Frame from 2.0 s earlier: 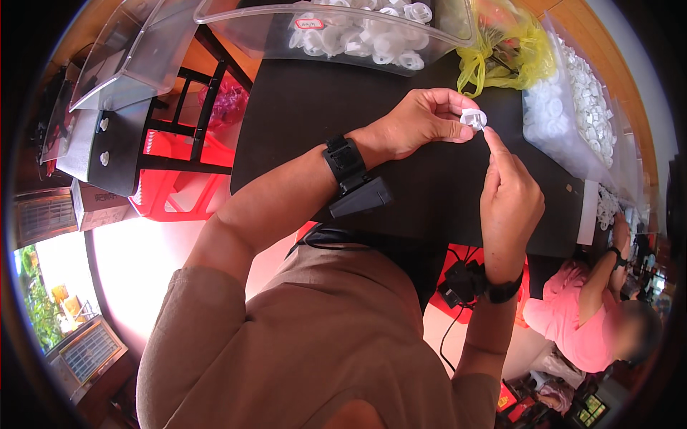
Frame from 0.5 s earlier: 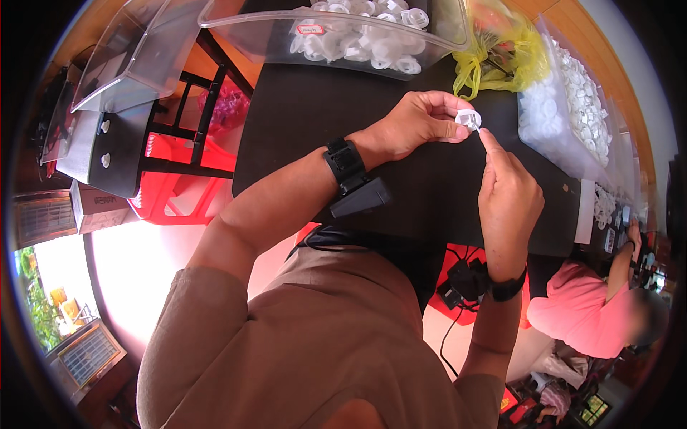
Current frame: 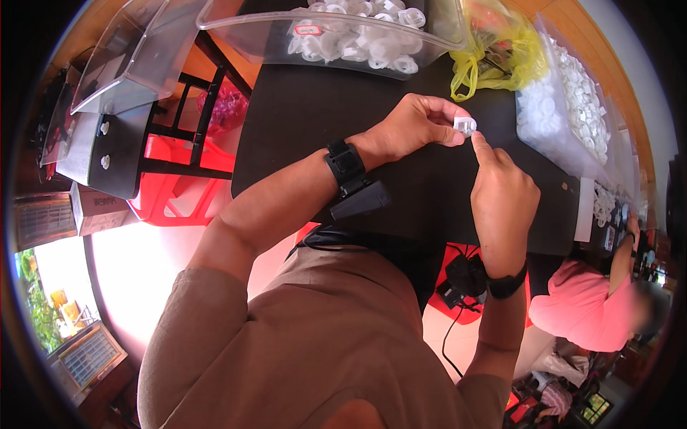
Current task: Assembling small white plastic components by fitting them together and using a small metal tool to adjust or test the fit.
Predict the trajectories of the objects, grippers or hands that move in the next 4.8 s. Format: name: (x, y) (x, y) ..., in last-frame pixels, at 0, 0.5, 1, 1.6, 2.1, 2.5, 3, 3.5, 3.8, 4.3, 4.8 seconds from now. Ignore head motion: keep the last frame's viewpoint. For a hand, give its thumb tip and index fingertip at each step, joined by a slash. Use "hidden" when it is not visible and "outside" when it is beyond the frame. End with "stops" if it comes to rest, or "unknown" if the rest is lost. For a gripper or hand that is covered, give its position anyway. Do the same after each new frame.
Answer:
small white plastic component: (465, 125) (463, 117) (464, 118) (464, 118) (487, 99) hidden hidden hidden hidden hidden hidden
small white plastic component: hidden hidden hidden hidden hidden hidden hidden (497, 119) (480, 122) (476, 126) (471, 123)
thin metal tool: (472, 134) (475, 128) (474, 128) (474, 129) (560, 118) (574, 105) (554, 111) (519, 123) (510, 125) (506, 130) (493, 147)
left hand: (462, 137)/(468, 119) (461, 128)/(467, 108) (462, 130)/(467, 110) (462, 130)/(468, 111) (474, 110)/(486, 78) (361, 3)/outside outside (491, 135)/(499, 103) (474, 131)/(483, 111) (472, 138)/(480, 118) (469, 135)/(475, 114)
right hand: (491, 163)/(481, 136) (495, 161)/(487, 131) (492, 159)/(484, 131) (493, 163)/(486, 133) (553, 142)/(561, 123) (572, 114)/(571, 100) (574, 105)/(571, 102) (507, 126)/(502, 129) (491, 130)/(490, 128) (487, 133)/(485, 131) (495, 160)/(492, 135)

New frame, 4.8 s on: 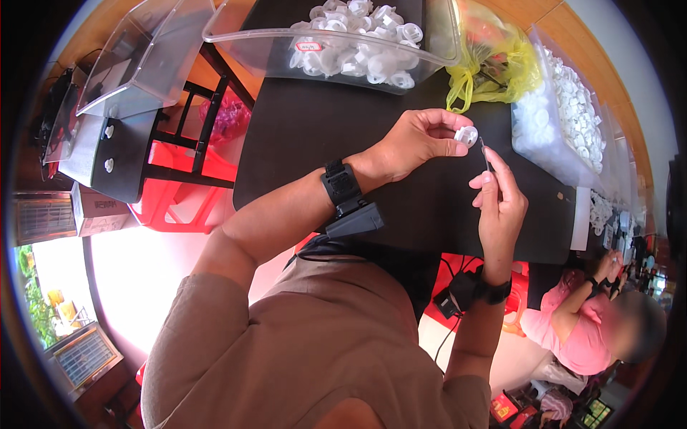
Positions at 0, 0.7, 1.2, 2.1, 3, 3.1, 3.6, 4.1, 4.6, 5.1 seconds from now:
small white plastic component: (466, 136) (468, 136) (470, 136) (519, 151) (558, 295) (549, 312) (452, 104) (444, 114) (454, 132) (457, 133)
thin metal tool: (487, 160) (485, 160) (485, 160) (487, 149) (480, 147) (497, 143) (511, 157) (504, 173) (478, 160) (475, 160)
right hand: (489, 172)/(486, 148) (490, 175)/(487, 152) (490, 173)/(487, 151) (492, 171)/(488, 154) (481, 157)/(477, 141) (493, 156)/(491, 140) (510, 170)/(507, 154) (501, 188)/(497, 176) (482, 179)/(478, 147) (481, 174)/(475, 143)

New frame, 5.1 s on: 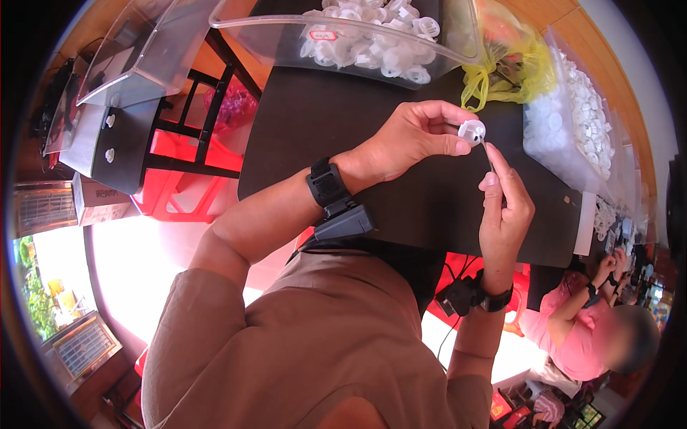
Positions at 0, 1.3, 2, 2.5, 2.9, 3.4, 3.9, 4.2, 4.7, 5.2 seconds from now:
small white plastic component: (472, 133) (474, 135) (470, 150) (471, 133) (472, 132) (470, 133) (470, 139) (474, 155) (468, 142) (464, 135)
thin metal tool: (489, 161) (490, 162) (480, 159) (493, 155) (488, 157) (481, 158) (474, 152) (511, 161) (496, 144) (484, 167)
left hand: (464, 146)/(474, 121) (467, 148)/(476, 123) (461, 164)/(477, 144) (466, 148)/(476, 123) (467, 149)/(476, 122) (466, 149)/(475, 123) (465, 150)/(475, 129) (465, 161)/(478, 143) (462, 149)/(472, 130) (458, 141)/(468, 123)
right hand: (494, 176)/(490, 144) (495, 174)/(490, 145) (498, 182)/(488, 157) (504, 175)/(497, 148) (496, 174)/(489, 146) (488, 174)/(482, 148) (481, 177)/(476, 151) (495, 169)/(496, 155) (479, 147)/(476, 148) (490, 183)/(484, 156)

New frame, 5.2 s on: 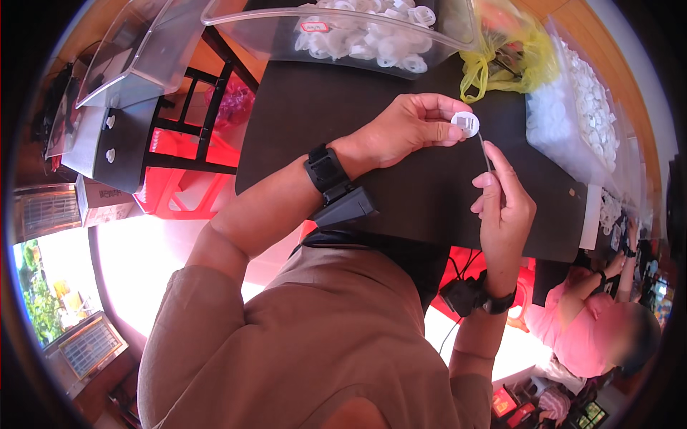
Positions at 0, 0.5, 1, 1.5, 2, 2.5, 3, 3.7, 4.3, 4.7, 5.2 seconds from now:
thin metal tool: (486, 158) (479, 148) (478, 143) (477, 144) (479, 142) (479, 140) (475, 140) (475, 133) (539, 156) (480, 138) (476, 139)
right hand: (492, 174)/(486, 147) (489, 176)/(484, 141) (489, 175)/(485, 139) (490, 171)/(485, 139) (492, 171)/(488, 141) (492, 171)/(486, 140) (495, 176)/(486, 140) (495, 164)/(488, 137) (549, 202)/(556, 166) (501, 176)/(489, 139) (498, 170)/(485, 138)

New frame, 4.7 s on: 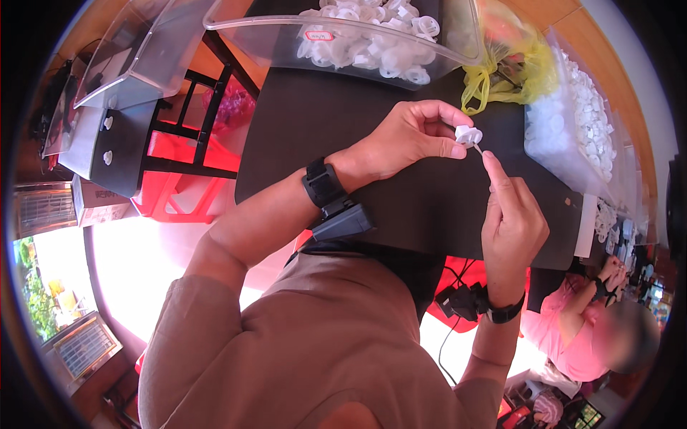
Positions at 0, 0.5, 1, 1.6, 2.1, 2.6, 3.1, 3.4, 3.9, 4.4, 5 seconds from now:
small white plastic component: (468, 136) (468, 137) (468, 137) (467, 143) (462, 149) (470, 136) stops
thin metal tool: (480, 151) (475, 152) (475, 151) (472, 155) (494, 159) (515, 162) (493, 142) (497, 140) (505, 147) (483, 156) (473, 154)
left hand: (462, 152)/(469, 126) (461, 153)/(470, 127) (461, 153)/(470, 127) (458, 156)/(470, 135) (455, 159)/(467, 143) (461, 145)/(472, 122) (462, 148)/(476, 126) (463, 148)/(478, 128) (463, 147)/(476, 126) (466, 152)/(473, 128) (465, 159)/(471, 134)
right hand: (499, 189)/(489, 153) (496, 183)/(485, 152) (495, 182)/(483, 150) (497, 188)/(482, 154) (490, 186)/(476, 157) (510, 180)/(517, 152) (476, 152)/(479, 132) (480, 150)/(482, 140) (504, 164)/(507, 133) (501, 196)/(494, 157) (496, 193)/(482, 155)

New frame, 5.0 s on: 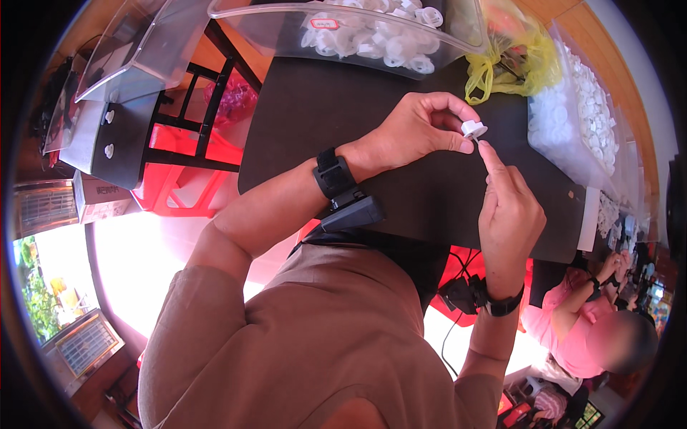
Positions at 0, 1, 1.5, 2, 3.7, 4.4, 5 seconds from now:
thin metal tool: (478, 143) (473, 143) (477, 138) (471, 141) (615, 143) (528, 138) (525, 144)
left hand: (470, 147)/(476, 123) (465, 146)/(472, 124) (466, 140)/(472, 116) (462, 144)/(471, 123) (495, 135)/(521, 111) (492, 144)/(500, 128) (493, 149)/(501, 130)
right hand: (501, 182)/(487, 143) (489, 179)/(477, 145) (500, 176)/(489, 141) (492, 181)/(481, 147) (601, 140)/(603, 139) (508, 145)/(504, 144) (503, 145)/(499, 148)

